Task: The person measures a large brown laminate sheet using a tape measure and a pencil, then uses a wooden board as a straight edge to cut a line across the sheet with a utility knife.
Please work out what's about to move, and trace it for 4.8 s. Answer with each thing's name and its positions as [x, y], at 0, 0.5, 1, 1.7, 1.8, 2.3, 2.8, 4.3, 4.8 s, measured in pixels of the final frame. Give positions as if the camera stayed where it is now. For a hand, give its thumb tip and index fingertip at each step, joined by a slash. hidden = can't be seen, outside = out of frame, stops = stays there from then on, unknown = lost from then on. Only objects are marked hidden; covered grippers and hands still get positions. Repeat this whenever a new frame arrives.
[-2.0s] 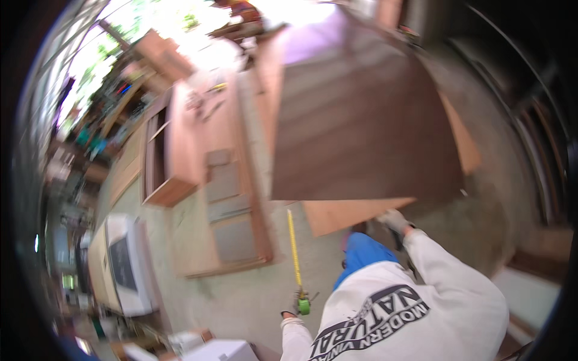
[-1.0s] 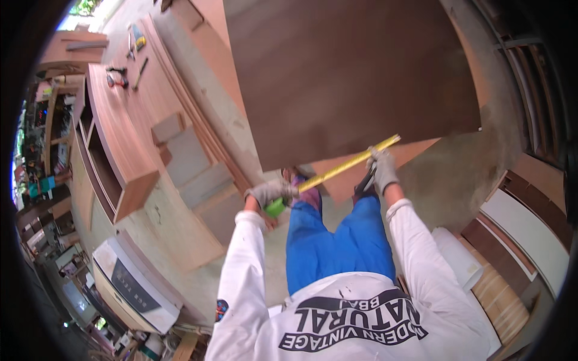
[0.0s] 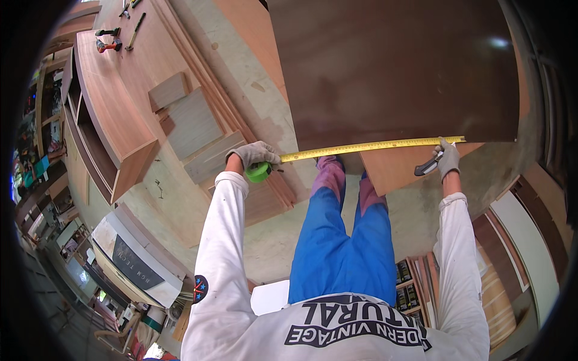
green tape measure: [258, 171] [272, 164] [273, 165] [276, 166] [278, 165] [276, 164] [275, 165] [263, 162] [273, 162]
black and silver utility knife: [427, 166] [448, 169] [441, 167] [437, 163] [437, 163] [436, 163] [436, 165] [426, 202] [454, 211]
left hand: [280, 162]/[280, 163] [293, 153]/[293, 154] [298, 152]/[300, 152] [298, 153]/[299, 157] [299, 152]/[300, 155] [297, 152]/[298, 154] [297, 153]/[297, 156] [285, 153]/[284, 155] [290, 147]/[290, 151]
right hand: [444, 137]/[442, 137] [465, 146]/[464, 148] [459, 143]/[458, 144] [454, 140]/[454, 142] [454, 139]/[454, 142] [453, 139]/[454, 142] [452, 138]/[453, 142] [438, 179]/[434, 184] [461, 183]/[457, 186]

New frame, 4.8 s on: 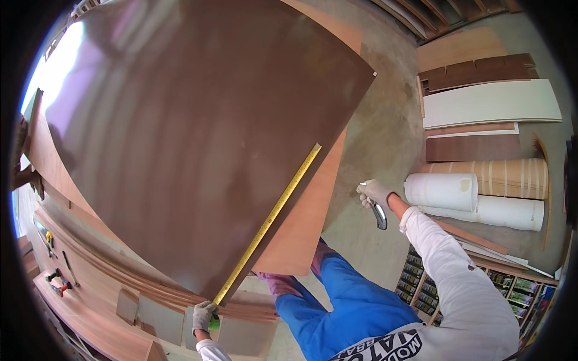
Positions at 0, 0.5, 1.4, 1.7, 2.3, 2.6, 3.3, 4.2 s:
green tape measure: [213, 323] [213, 322] [211, 333] [215, 320] [217, 322] [214, 319] [213, 322] [220, 335]
black and silver utility knife: [378, 215] hidden hidden hidden hidden hidden [369, 143] [356, 121]
left hand: [214, 304]/[216, 307] [214, 305]/[217, 308] [210, 317]/[208, 317] [217, 304]/[218, 305] [218, 306]/[220, 305] [215, 307]/[216, 306] [214, 306]/[217, 309] [219, 320]/[222, 323]
right hand: [360, 188]/[360, 193] [357, 173]/[358, 170] [319, 146]/[318, 146] [347, 140]/[347, 137] [355, 156]/[355, 153] [355, 151]/[352, 148] [330, 144]/[331, 143] [331, 141]/[330, 142]

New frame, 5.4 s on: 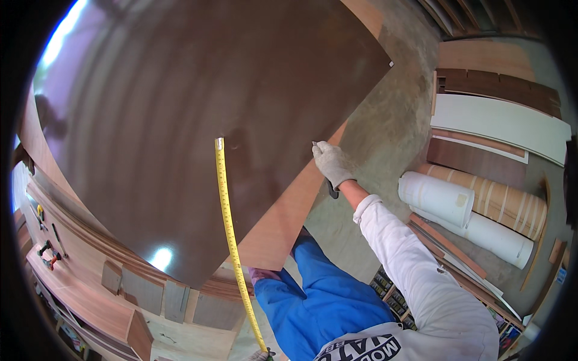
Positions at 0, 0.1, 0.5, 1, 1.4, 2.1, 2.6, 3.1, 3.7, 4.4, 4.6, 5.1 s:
green tape measure: [268, 356] [269, 357] [267, 359] [266, 359] [256, 358] [138, 286] [133, 309] [128, 282] [125, 262] [120, 256] [120, 256] [128, 254]
black and silver utility knife: [331, 187] [331, 187] [329, 189] [315, 227] [332, 242] [250, 146] [224, 176] [233, 128] [265, 111] [266, 107] [264, 108] [341, 271]
left hand: [266, 351]/[272, 352] [267, 351]/[273, 353] [264, 351]/[271, 353] [262, 352]/[270, 355] [253, 344]/[257, 346] [138, 267]/[141, 263] [145, 281]/[147, 284] [132, 261]/[132, 265] [129, 247]/[131, 247] [124, 246]/[126, 246] stops
right hand: [315, 147]/[319, 149] [314, 146]/[318, 148] [313, 147]/[317, 149] [276, 188]/[280, 192] [314, 207]/[311, 211] [237, 98]/[242, 100] [226, 124]/[229, 129] [229, 82]/[230, 85] [251, 70]/[255, 74] [255, 69]/[257, 73] [254, 68]/[255, 74] [308, 236]/[310, 242]

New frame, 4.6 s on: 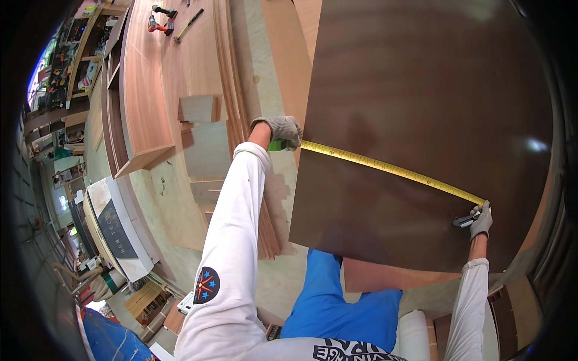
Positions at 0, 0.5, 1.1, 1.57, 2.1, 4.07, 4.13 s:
black and silver utility knife: [464, 220] [396, 340] hidden hidden hidden [466, 223] [467, 215]
left hand: [297, 146]/[296, 147] [284, 143]/[282, 142] [288, 141]/[286, 141] [290, 142]/[287, 143] [291, 141]/[288, 143] [288, 259]/[281, 263] [285, 261]/[278, 265]
right hand: [489, 200]/[485, 202] [406, 307]/[400, 309] [485, 233]/[485, 227] [488, 211]/[486, 213] [491, 208]/[488, 209] [486, 202]/[483, 203] [481, 193]/[478, 197]

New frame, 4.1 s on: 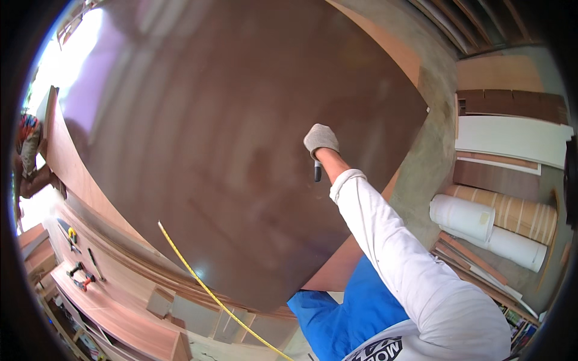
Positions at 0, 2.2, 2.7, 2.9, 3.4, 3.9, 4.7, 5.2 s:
black and silver utility knife: [317, 169] [450, 235] [470, 222] [473, 213] [473, 193] [487, 158] [484, 124] [488, 79]
left hand: [265, 337]/[269, 340] [367, 325]/[365, 325] [420, 303]/[416, 303] [408, 298]/[408, 298] [416, 264]/[417, 264] [443, 187]/[439, 190] [433, 58]/[428, 59] [434, 31]/[430, 32]
right hand: [303, 142]/[306, 147] [446, 230]/[448, 232] [465, 218]/[464, 220] [471, 206]/[469, 208] [472, 186]/[473, 189] [488, 148]/[487, 154] [482, 118]/[483, 122] [485, 74]/[487, 77]

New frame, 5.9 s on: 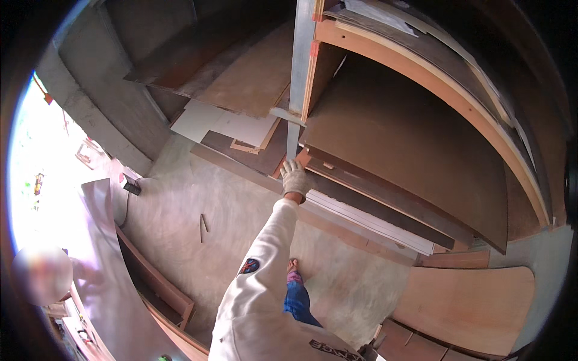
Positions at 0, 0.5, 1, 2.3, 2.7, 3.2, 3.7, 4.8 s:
black and silver utility knife: [376, 336] [384, 328] [352, 287] outside outside outside outside outside
long wooden board: [302, 159] [301, 161] [301, 255] outside outside outside hidden hidden
left hand: [305, 177]/[293, 160] [303, 172]/[296, 168] [296, 347]/[285, 336] outside outside unknown
right hand: [367, 332]/[364, 334] [386, 318]/[382, 325] [348, 276]/[345, 280] outside outside outside outside outside

